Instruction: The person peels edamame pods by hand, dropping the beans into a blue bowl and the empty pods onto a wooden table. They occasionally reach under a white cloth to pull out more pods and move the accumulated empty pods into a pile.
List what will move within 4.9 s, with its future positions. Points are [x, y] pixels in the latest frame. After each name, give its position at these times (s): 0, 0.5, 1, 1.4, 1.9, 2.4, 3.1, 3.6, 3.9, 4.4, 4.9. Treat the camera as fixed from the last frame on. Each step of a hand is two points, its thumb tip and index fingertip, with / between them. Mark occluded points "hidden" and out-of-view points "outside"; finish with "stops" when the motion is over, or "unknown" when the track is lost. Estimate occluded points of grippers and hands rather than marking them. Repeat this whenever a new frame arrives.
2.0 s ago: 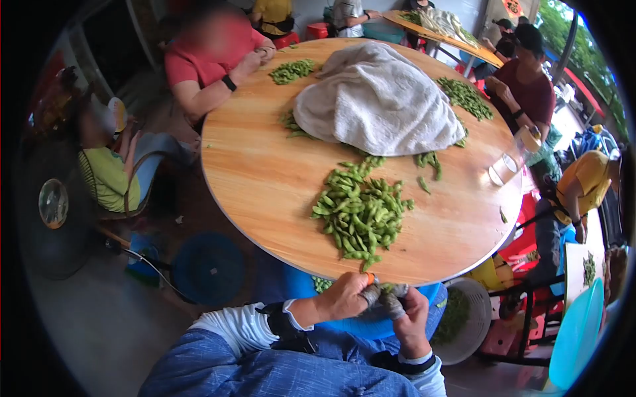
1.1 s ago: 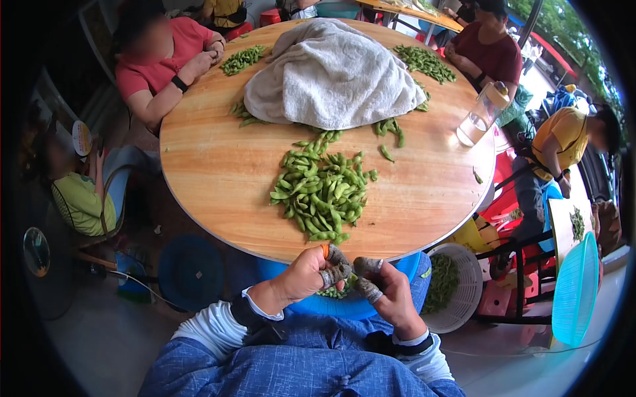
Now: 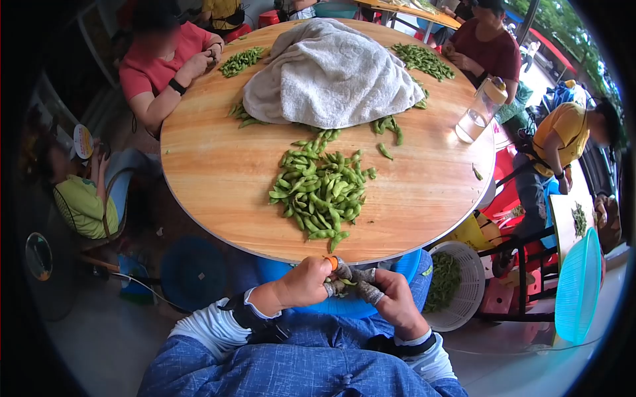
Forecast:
green edamame pod: hidden hidden hidden [343, 236] [347, 262] [349, 264] [350, 268] [346, 266] [344, 269] [341, 266] hidden
left hand: [342, 285]/[344, 275] [348, 291]/[350, 273] [312, 203]/[312, 199] [337, 246]/[339, 236] [339, 273]/[343, 264] [329, 273]/[337, 256] [341, 272]/[343, 275] [339, 276]/[336, 280] [335, 273]/[336, 270] [321, 263]/[331, 255] [333, 276]/[342, 272]
right hand: [359, 289]/[352, 280] [364, 293]/[358, 281] [456, 278]/[455, 276] [373, 264]/[365, 248] [361, 268]/[352, 259] [361, 268]/[352, 261] [360, 278]/[349, 267] [360, 273]/[349, 271] [348, 273]/[347, 273] [355, 267]/[353, 267] [338, 290]/[337, 284]

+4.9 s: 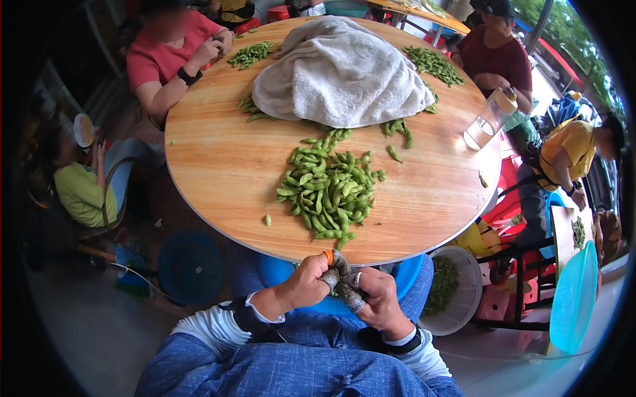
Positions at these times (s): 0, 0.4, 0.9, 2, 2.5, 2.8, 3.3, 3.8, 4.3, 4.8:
green edamame pod: hidden hidden hidden [374, 268] [370, 263] [372, 267] [369, 270] [364, 271] stops
left hand: [340, 278]/[349, 273] [263, 217]/[263, 211] [320, 281]/[317, 275] [357, 274]/[363, 261] [358, 288]/[363, 280] [343, 279]/[345, 274] [340, 281]/[337, 278] [346, 284]/[352, 273] [359, 278]/[356, 268] [355, 279]/[351, 285]
right hand: [345, 292]/[344, 286] [452, 269]/[446, 272] [452, 289]/[449, 291] [387, 271]/[380, 257] [393, 272]/[385, 258] [386, 279]/[377, 268] [378, 279]/[371, 270] [375, 276]/[365, 268] [367, 276]/[363, 266] [365, 280]/[359, 274]

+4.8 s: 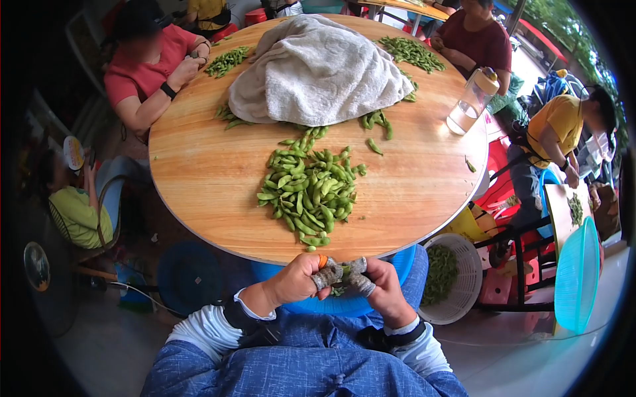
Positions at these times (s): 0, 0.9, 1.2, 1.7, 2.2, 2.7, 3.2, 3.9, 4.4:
green edamame pod: hidden hidden hidden hidden hidden [342, 253] [337, 268] [348, 268] [346, 268]
left hand: [340, 278]/[336, 284] [315, 267]/[309, 257] [319, 256]/[314, 249] [320, 242]/[312, 234] [312, 260]/[315, 250] [332, 257]/[342, 249] [333, 251]/[345, 274] [322, 279]/[326, 271] [326, 281]/[324, 276]
right hand: [350, 278]/[343, 272] [455, 273]/[459, 260] [443, 272]/[445, 262] [398, 271]/[399, 259] [344, 258]/[342, 247] [347, 277]/[341, 251] [363, 277]/[353, 256] [359, 277]/[348, 268] [353, 275]/[347, 265]

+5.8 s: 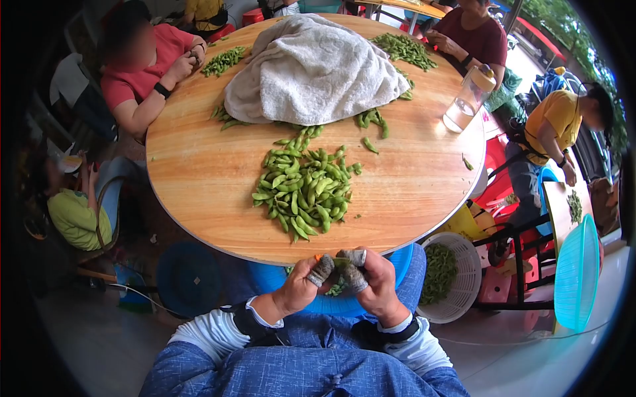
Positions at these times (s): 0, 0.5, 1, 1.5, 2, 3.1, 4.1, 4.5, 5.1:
green edamame pod: hidden hidden hidden hidden hidden hidden [347, 270] [348, 263] [438, 255]
left hand: [332, 264]/[341, 269] [331, 278]/[336, 264] [318, 283]/[336, 264] [319, 286]/[330, 272] [333, 276]/[334, 264] [330, 272]/[332, 272] [325, 267]/[332, 264] [342, 274]/[343, 277] [331, 270]/[328, 260]
right hand: [346, 271]/[342, 259] [347, 274]/[341, 265] [350, 274]/[343, 265] [350, 278]/[341, 269] [348, 278]/[346, 268] [344, 278]/[334, 271] [363, 270]/[353, 266] [361, 274]/[353, 267] [440, 262]/[435, 255]

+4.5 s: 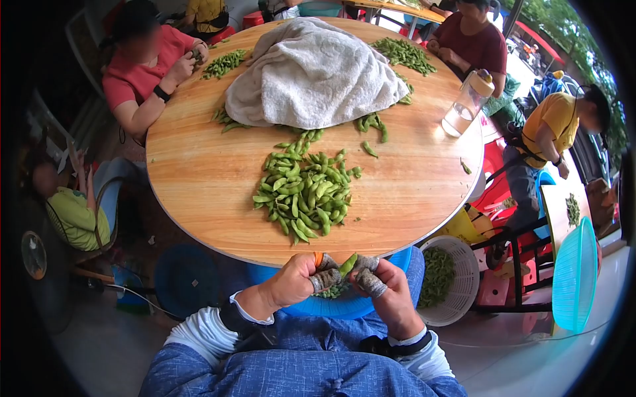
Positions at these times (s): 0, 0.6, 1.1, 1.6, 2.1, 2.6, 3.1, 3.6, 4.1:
green edamame pod: [348, 265] [436, 257] hidden hidden hidden hidden hidden hidden hidden
green edamame pod: hidden hidden hidden [340, 246] [345, 260] [345, 273] [346, 276] [348, 269] [342, 272]
left hand: [342, 276]/[343, 279] [331, 272]/[329, 263] [326, 235]/[315, 231] [334, 255]/[329, 245] [337, 274]/[343, 271] [335, 284]/[338, 284] [337, 286]/[342, 285] [331, 282]/[335, 268] [335, 277]/[337, 278]
right hand: [361, 276]/[353, 269] [439, 264]/[434, 258] [405, 271]/[400, 261] [362, 264]/[356, 249] [358, 269]/[349, 259] [354, 281]/[345, 276] [352, 282]/[346, 272] [355, 278]/[350, 265] [347, 286]/[345, 275]

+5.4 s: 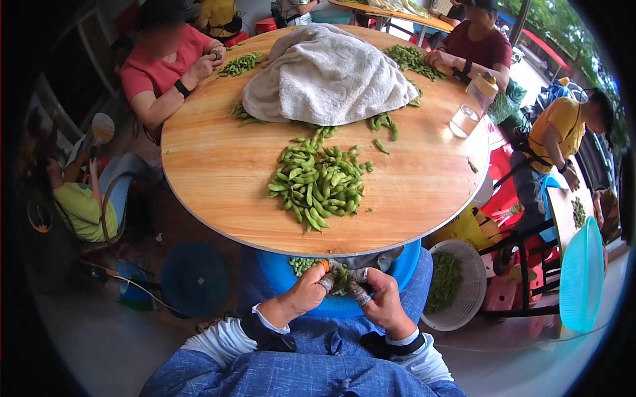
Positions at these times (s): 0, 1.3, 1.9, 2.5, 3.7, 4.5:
left hand: [337, 277]/[350, 271] [320, 226]/[320, 218] [338, 268]/[333, 275] [343, 267]/[336, 278] [338, 277]/[345, 258] [332, 281]/[338, 266]
right hand: [350, 287]/[349, 280] [375, 263]/[371, 247] [356, 272]/[350, 257] [357, 276]/[349, 265] [352, 274]/[345, 263] [352, 272]/[345, 264]

